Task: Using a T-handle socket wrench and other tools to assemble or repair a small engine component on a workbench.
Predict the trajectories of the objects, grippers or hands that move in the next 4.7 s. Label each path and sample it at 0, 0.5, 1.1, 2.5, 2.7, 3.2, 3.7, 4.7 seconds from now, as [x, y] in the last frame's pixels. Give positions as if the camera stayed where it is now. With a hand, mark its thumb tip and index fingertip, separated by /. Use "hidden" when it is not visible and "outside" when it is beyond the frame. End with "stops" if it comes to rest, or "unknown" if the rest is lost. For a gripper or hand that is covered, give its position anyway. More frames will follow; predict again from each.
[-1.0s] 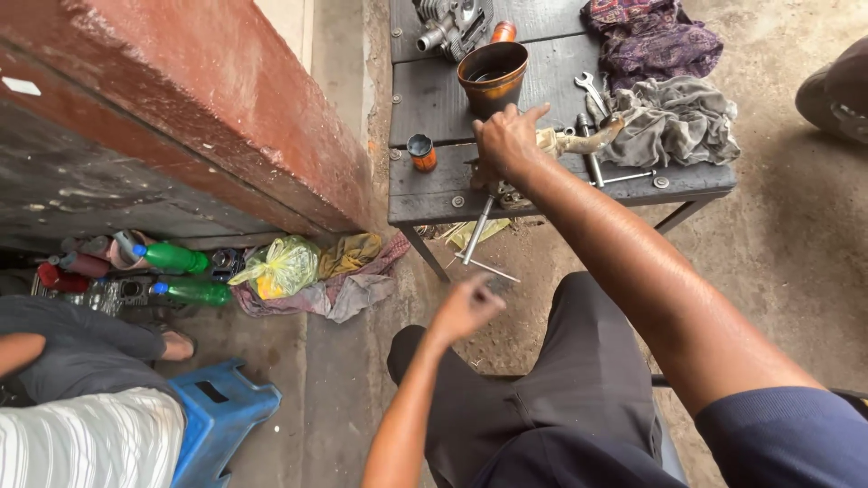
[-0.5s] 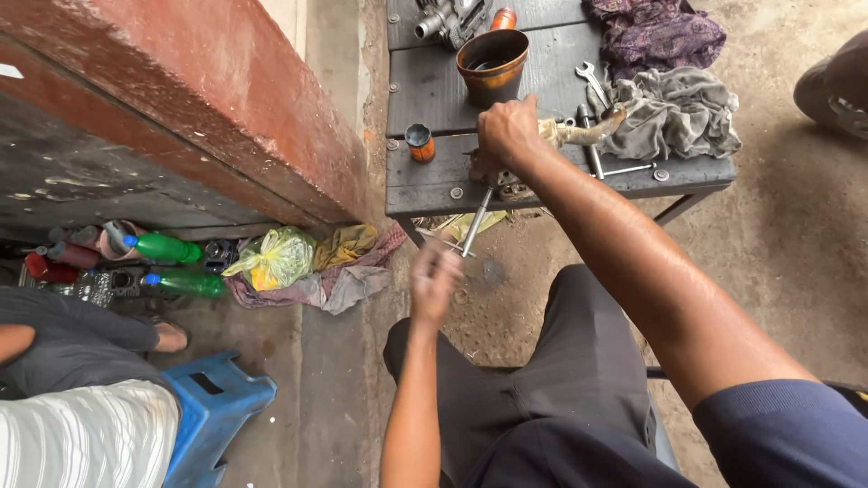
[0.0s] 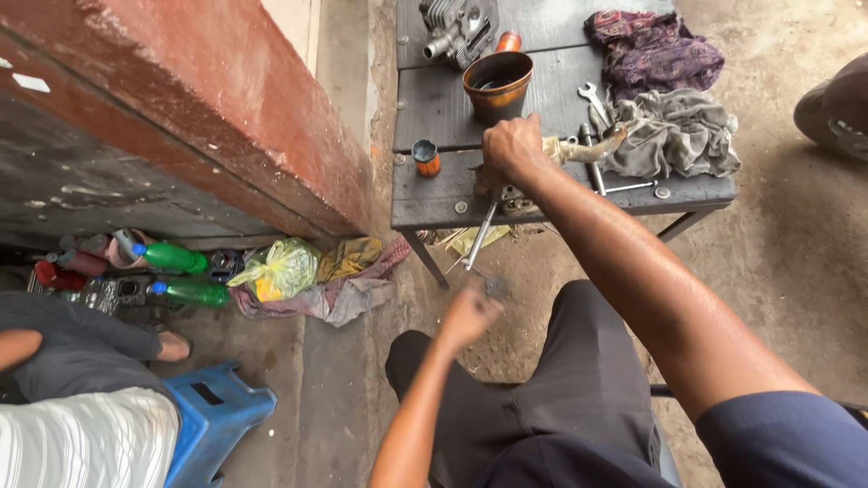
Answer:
left hand: [493, 296]/[489, 269] [483, 287]/[475, 251] [502, 305]/[493, 296] [501, 307]/[500, 282] [460, 274]/[452, 258] [502, 305]/[501, 278] [473, 279]/[467, 263] [471, 275]/[469, 263]
right hand: [486, 193]/[503, 169] [485, 196]/[502, 172] [484, 192]/[501, 167] [481, 193]/[499, 163] [482, 195]/[492, 139] [484, 190]/[502, 170] stops

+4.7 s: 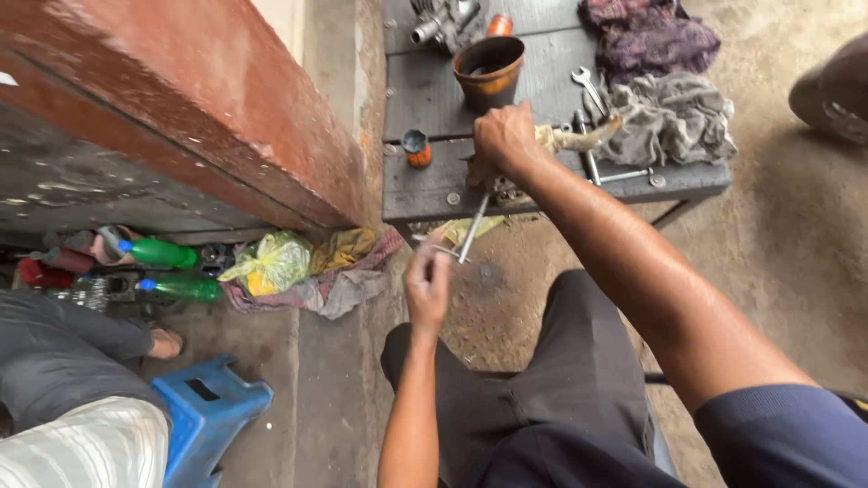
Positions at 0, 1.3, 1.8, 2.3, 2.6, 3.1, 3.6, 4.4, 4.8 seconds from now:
left hand: [466, 269]/[464, 256] [461, 239]/[480, 249] [475, 249]/[467, 242] [477, 248]/[477, 254] [475, 250]/[473, 255] [472, 240]/[479, 248] [518, 293]/[502, 260] [476, 275]/[460, 245] [457, 273]/[449, 252]
right hand: [478, 188]/[497, 164] [479, 187]/[488, 149] [478, 183]/[490, 145] [476, 187]/[489, 147] [474, 190]/[489, 146] [471, 197]/[491, 127] [480, 191]/[497, 143] [480, 188]/[500, 163] [480, 187]/[503, 166]

